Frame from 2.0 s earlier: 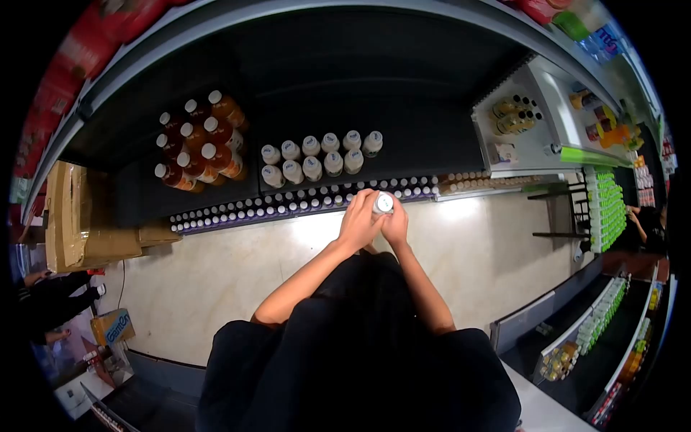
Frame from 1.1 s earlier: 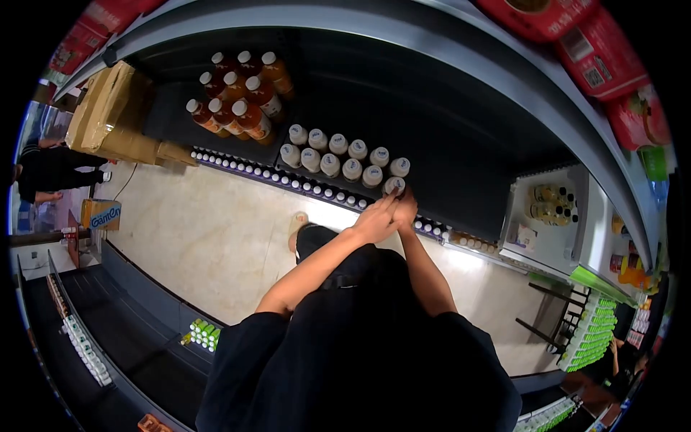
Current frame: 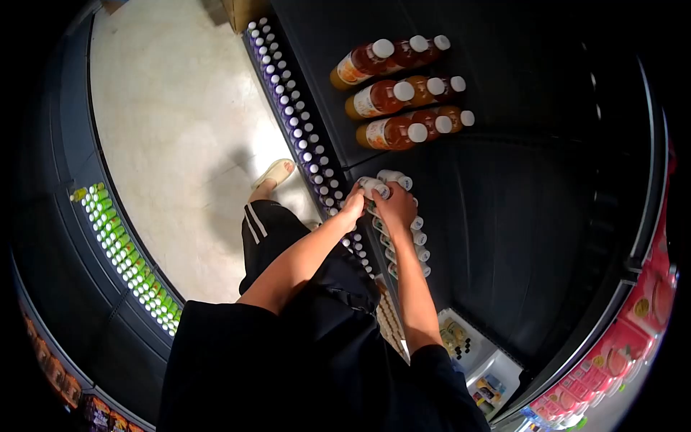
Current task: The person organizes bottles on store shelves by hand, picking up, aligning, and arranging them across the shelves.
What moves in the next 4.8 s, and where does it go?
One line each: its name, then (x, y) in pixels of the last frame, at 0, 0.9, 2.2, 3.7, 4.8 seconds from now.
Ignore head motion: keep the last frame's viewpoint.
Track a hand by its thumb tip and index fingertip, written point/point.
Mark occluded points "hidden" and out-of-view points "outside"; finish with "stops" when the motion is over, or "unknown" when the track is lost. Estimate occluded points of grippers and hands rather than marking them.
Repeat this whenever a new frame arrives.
left hand: (363, 189)/(357, 181) (364, 181)/(359, 174) (364, 195)/(349, 188) (377, 218)/(367, 210) (375, 234)/(371, 224)
right hand: (375, 191)/(387, 186) (375, 177)/(386, 167) (394, 175)/(402, 164) (394, 212)/(401, 199) (413, 212)/(421, 197)

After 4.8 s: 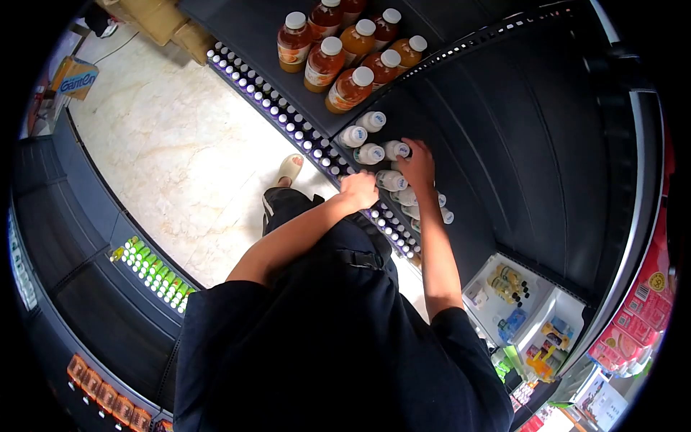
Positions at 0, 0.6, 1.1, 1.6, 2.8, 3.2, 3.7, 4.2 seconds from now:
small white bottle: (396, 150) (397, 147) (389, 142) stops
small white bottle: (414, 166) (414, 166) (414, 166) (414, 166) (414, 166) (414, 166) (409, 166) (401, 156)
left hand: (373, 190)/(368, 182) (397, 186)/(403, 171) (407, 186)/(402, 165) (394, 194)/(397, 167) (385, 199)/(381, 189) (384, 197)/(379, 188) (408, 210)/(408, 190) (408, 218)/(410, 183)
right hand: (402, 155)/(405, 138) (402, 153)/(406, 137) (391, 149)/(393, 133) (391, 145)/(395, 129) (392, 182)/(397, 166) (391, 176)/(397, 159) (411, 170)/(418, 157) (403, 159)/(408, 144)

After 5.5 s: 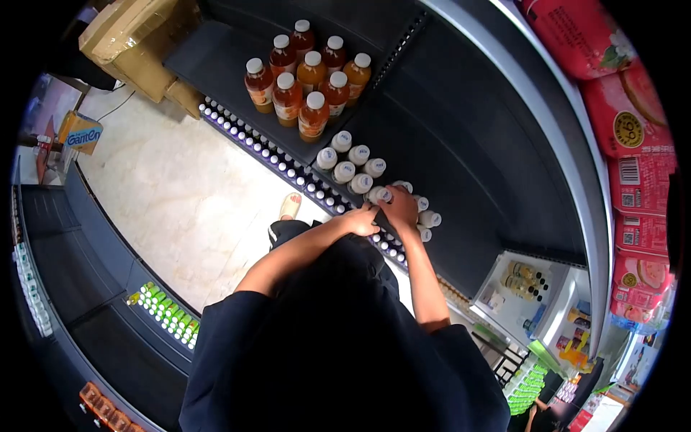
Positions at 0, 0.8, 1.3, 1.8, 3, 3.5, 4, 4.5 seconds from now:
small white bottle: (403, 187) (397, 184) (391, 178) stops
small white bottle: (421, 203) (421, 203) (421, 203) (421, 203) (420, 207) (418, 200) (411, 193) (411, 194)
left hand: (379, 231)/(377, 205) (387, 225)/(390, 207) (389, 230)/(391, 211) (402, 239)/(402, 233) (419, 238)/(421, 224) (426, 232)/(429, 215) (418, 245)/(414, 240) (423, 248)/(419, 232)
right hand: (381, 200)/(387, 186) (398, 190)/(401, 175) (391, 182)/(397, 165) (409, 224)/(413, 211) (425, 213)/(428, 198) (422, 207)/(426, 192) (418, 202)/(423, 186) (432, 221)/(437, 210)

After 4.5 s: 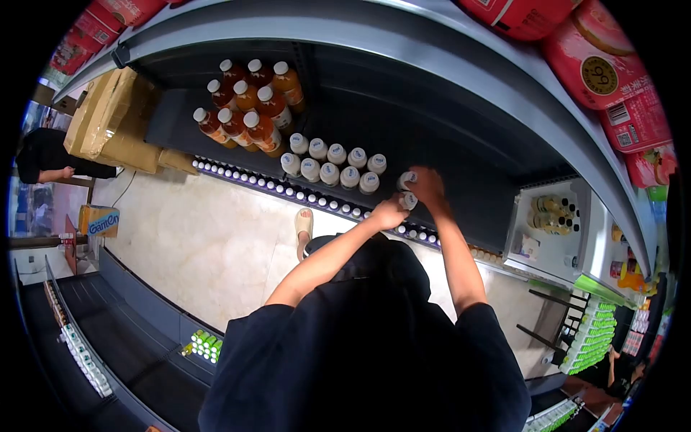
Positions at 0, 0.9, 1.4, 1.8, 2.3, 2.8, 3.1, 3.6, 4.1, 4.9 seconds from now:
small white bottle: (407, 201) (402, 204) (387, 192) (379, 198) stops
small white bottle: (407, 180) (395, 171) stops
left hand: (408, 212)/(402, 198) (375, 188)/(374, 172) (375, 188)/(377, 175) (339, 169)/(339, 169) (340, 201)/(341, 201) (350, 220)/(347, 197) (362, 221)/(362, 201) (367, 216)/(372, 194) (369, 222)/(366, 206) (367, 219)/(367, 199)
right hand: (407, 182)/(410, 169) (401, 205)/(406, 191) (386, 194)/(391, 179) (377, 181)/(379, 166) (347, 182)/(343, 166) (345, 187)/(342, 172) (355, 167)/(349, 147) (355, 165)/(349, 153) (361, 168)/(361, 155) (368, 192)/(366, 178)

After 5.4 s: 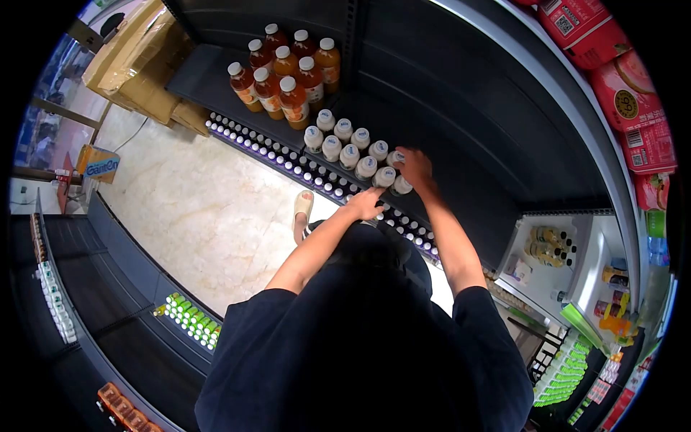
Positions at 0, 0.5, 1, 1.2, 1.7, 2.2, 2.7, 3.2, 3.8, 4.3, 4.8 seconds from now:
left hand: (383, 209)/(383, 187) (379, 209)/(378, 191) (384, 214)/(391, 199) (382, 213)/(388, 199) (382, 215)/(386, 201) (382, 224)/(381, 210) (320, 248)/(320, 247) (284, 297)/(282, 293) (255, 342)/(261, 343) (212, 316)/(216, 317) (120, 295)/(122, 296)
right hand: (395, 163)/(397, 147) (403, 183)/(405, 169) (401, 186)/(405, 176) (402, 182)/(408, 173) (413, 173)/(416, 160) (414, 172)/(423, 157) (411, 235)/(415, 225) (355, 282)/(355, 280) (266, 267)/(269, 267) (177, 227)/(181, 226) (147, 224)/(148, 226)

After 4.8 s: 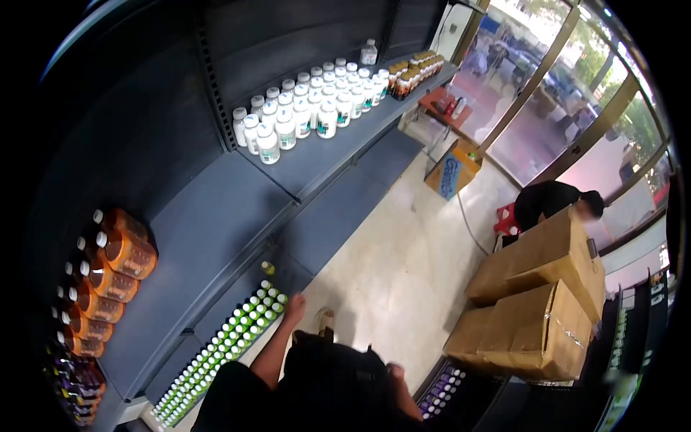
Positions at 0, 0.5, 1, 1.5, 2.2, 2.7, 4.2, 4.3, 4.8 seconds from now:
small white bottle: (327, 120) (327, 120) (328, 118) (334, 122) (304, 392) (292, 422) outside outside outside
left hand: (304, 298)/(302, 294) (341, 156)/(337, 147) (339, 123)/(320, 115) (337, 131)/(318, 121) (324, 387)/(307, 398) (362, 424)/(364, 423) outside outside unknown
right hand: (387, 361)/(384, 358) (376, 184)/(375, 181) (345, 130)/(344, 120) (343, 124)/(341, 104) (312, 394)/(295, 390) (290, 429)/(278, 426) outside outside outside

